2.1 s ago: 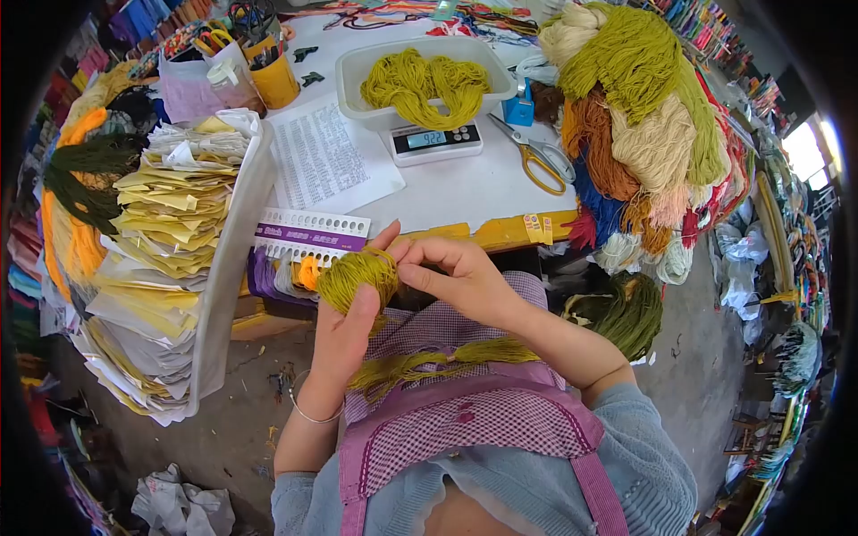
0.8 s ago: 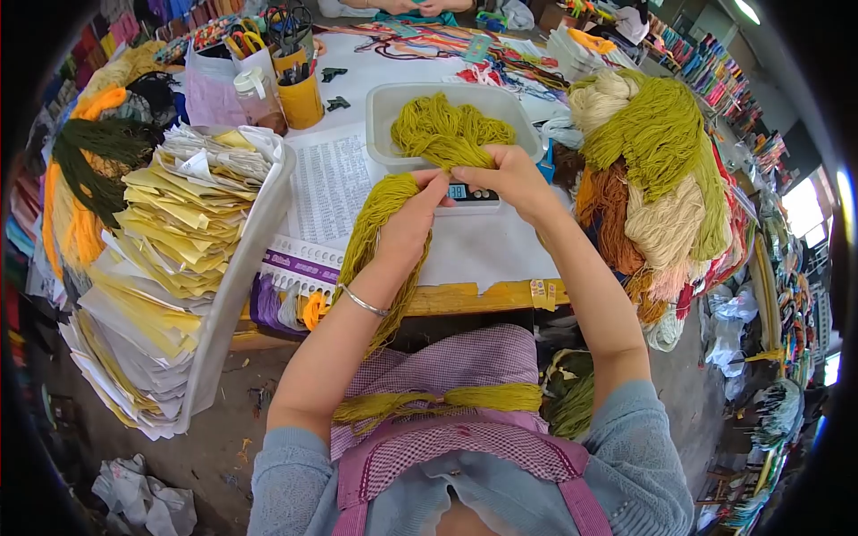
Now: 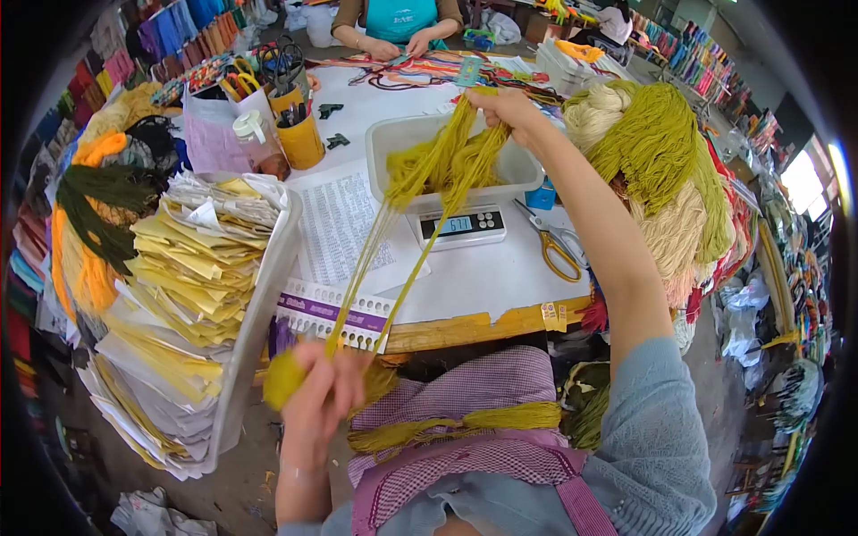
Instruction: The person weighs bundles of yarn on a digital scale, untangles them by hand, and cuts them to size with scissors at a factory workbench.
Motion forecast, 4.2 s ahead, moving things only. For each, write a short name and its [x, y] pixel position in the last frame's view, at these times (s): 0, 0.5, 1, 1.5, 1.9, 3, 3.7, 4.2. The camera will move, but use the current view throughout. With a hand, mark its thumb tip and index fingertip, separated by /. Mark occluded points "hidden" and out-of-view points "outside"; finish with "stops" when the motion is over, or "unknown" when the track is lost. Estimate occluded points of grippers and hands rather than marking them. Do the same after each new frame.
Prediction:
olive-green yarn skein: [449, 154] [453, 120] [445, 155] [469, 175] [469, 175] [456, 173] [464, 186] [465, 186]
olive-green yarn skein: [315, 379] [298, 445] [300, 501] [315, 439] [388, 392] [348, 317] [392, 283] [394, 283]
left hand: [316, 357]/[334, 370] [245, 510]/[250, 515] [260, 461]/[271, 453] [303, 432]/[329, 392] [407, 409]/[419, 344] [391, 277]/[412, 267] [447, 229]/[456, 227] [457, 230]/[462, 228]
right hand: [467, 94]/[478, 108] outside [446, 136]/[464, 102] [439, 343]/[434, 321] [429, 387]/[423, 388] [475, 214]/[470, 211] [490, 226]/[471, 224] [490, 225]/[474, 226]

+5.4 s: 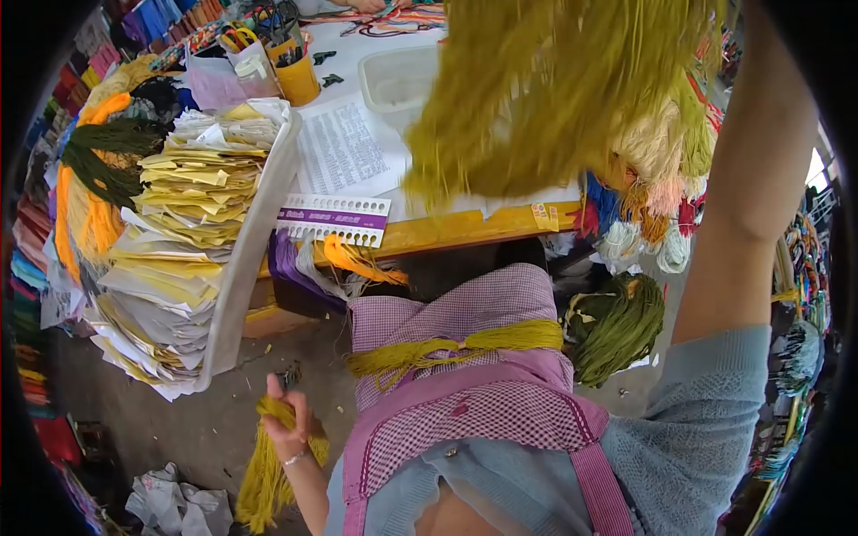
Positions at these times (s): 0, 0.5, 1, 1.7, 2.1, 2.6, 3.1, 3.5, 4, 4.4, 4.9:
olive-green yarn skein: hidden [469, 284] [499, 287] [474, 283] [457, 293] [474, 300] [469, 290] [460, 266] [461, 262] [458, 274] [461, 277]
olive-green yarn skein: hidden [408, 287] [431, 284] [404, 279] [390, 282] [391, 280] [373, 289] [381, 273] [377, 259] [379, 261] [372, 281]
small yellow paper label: [540, 214] [540, 214] [550, 219] [482, 262] [447, 260] [452, 292] [443, 269] [439, 259] [433, 246] [444, 258] [445, 261]

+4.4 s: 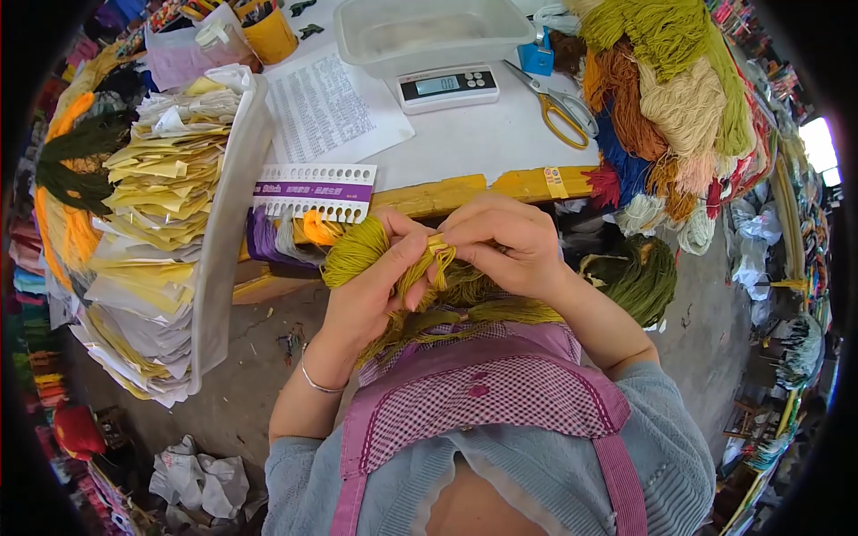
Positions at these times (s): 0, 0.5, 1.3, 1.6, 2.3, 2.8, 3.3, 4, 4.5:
olive-green yarn skein: [357, 257] [349, 284] [351, 284] [356, 284] [336, 273] [327, 279] [326, 283] [329, 283] [345, 299]
small yellow paper label: [437, 247] [436, 253] [432, 254] [436, 246] [414, 236] [400, 240] [395, 240] [380, 254] [390, 261]
left hand: [416, 233]/[424, 239] [420, 259]/[427, 248] [422, 257]/[419, 249] [430, 262]/[425, 252] [391, 242]/[385, 243] [382, 249]/[376, 249] [379, 249]/[374, 249] [391, 240]/[386, 241] [420, 261]/[413, 248]
right hand: [457, 250]/[454, 238] [452, 255]/[455, 245] [451, 261]/[445, 238] [446, 253]/[445, 242] [542, 44]/[547, 56] [539, 46]/[543, 51] [544, 66]/[543, 68] [419, 252]/[421, 241] [430, 243]/[432, 232]

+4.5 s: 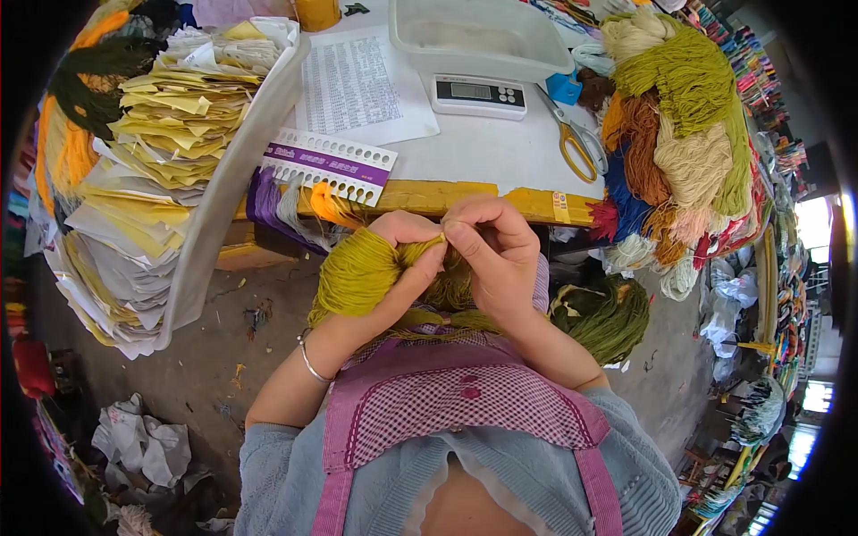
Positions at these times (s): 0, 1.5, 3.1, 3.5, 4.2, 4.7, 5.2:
olive-green yarn skein: [442, 275] [444, 329] [463, 317] stops
olive-green yarn skein: [355, 275] [175, 368] hidden [469, 30] [478, 36] stops
large olive-green yarn hank: [677, 74] [677, 74] [677, 74] [677, 74] [701, 76] [436, 217] [351, 240]
small yellow paper label: [442, 236] [443, 352] hidden hidden hidden hidden hidden
left hand: [439, 251]/[435, 236] [225, 395]/[194, 300] unknown
right hand: [452, 235]/[456, 225] [614, 360]/[609, 323] unknown

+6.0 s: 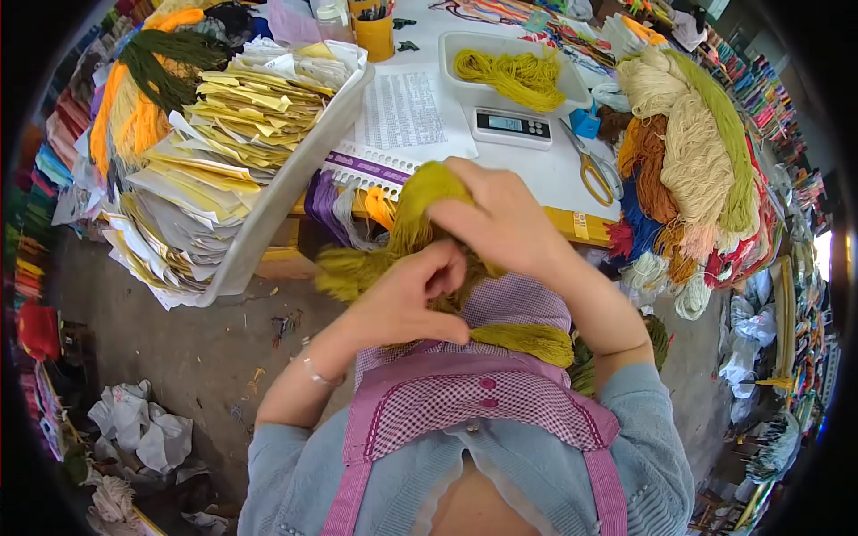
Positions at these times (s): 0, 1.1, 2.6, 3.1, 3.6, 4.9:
large olive-green yarn hank: [409, 234] [394, 214] hidden hidden hidden [394, 245]
left hand: [448, 312]/[448, 275] [432, 206]/[436, 182] unknown
right hand: [442, 211]/[447, 187] [449, 217]/[450, 209] unknown

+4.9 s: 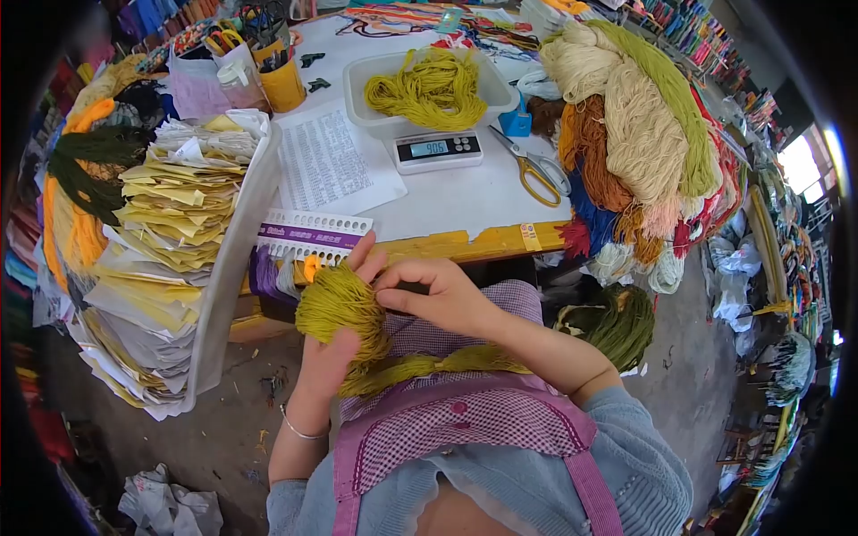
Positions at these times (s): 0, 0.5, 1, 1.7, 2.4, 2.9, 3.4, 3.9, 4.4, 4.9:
olive-green yarn skein: [429, 90] [415, 92] [418, 101] [420, 104] [419, 104] [417, 98] [430, 52] [544, 71] [443, 329] [475, 316]
large olive-green yarn hank: [342, 311] [309, 302] [348, 208] [350, 209] [343, 209] [342, 212] [274, 384] [256, 489] [304, 366] [403, 321]
left hand: [337, 321]/[368, 251] [309, 261]/[326, 223] [405, 141]/[417, 144] [411, 147]/[416, 148] [403, 149]/[407, 144] [388, 147]/[390, 142] [216, 412]/[222, 425] [246, 435]/[236, 390] [378, 329]/[326, 238] [464, 333]/[464, 254]
right hand: [383, 305]/[376, 294] [441, 138]/[445, 109] [442, 138]/[428, 143] [430, 153]/[417, 146] [417, 152]/[413, 148] [411, 138]/[406, 136] outside unknown

